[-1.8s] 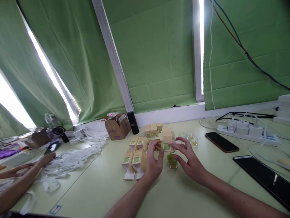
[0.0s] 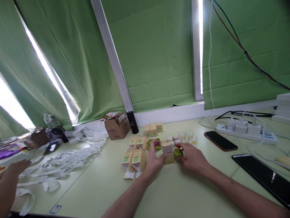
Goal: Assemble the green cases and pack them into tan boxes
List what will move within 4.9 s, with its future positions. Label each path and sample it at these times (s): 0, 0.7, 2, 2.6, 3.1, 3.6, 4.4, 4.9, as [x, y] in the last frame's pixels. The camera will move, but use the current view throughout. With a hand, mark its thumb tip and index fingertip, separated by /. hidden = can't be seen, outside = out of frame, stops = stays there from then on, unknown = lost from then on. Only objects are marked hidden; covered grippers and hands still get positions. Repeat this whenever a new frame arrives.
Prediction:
tan cardboard box with green label: hidden [169, 155] [172, 162] stops
small green case: [178, 154] [179, 145] [174, 148] [173, 154] [172, 156] [172, 159] stops
right hand: [181, 156]/[176, 148] [181, 149]/[178, 141] [178, 152]/[176, 143] [176, 158]/[175, 153] [175, 152]/[173, 155] [173, 155]/[171, 160] [178, 145]/[176, 144] [176, 149]/[175, 144]

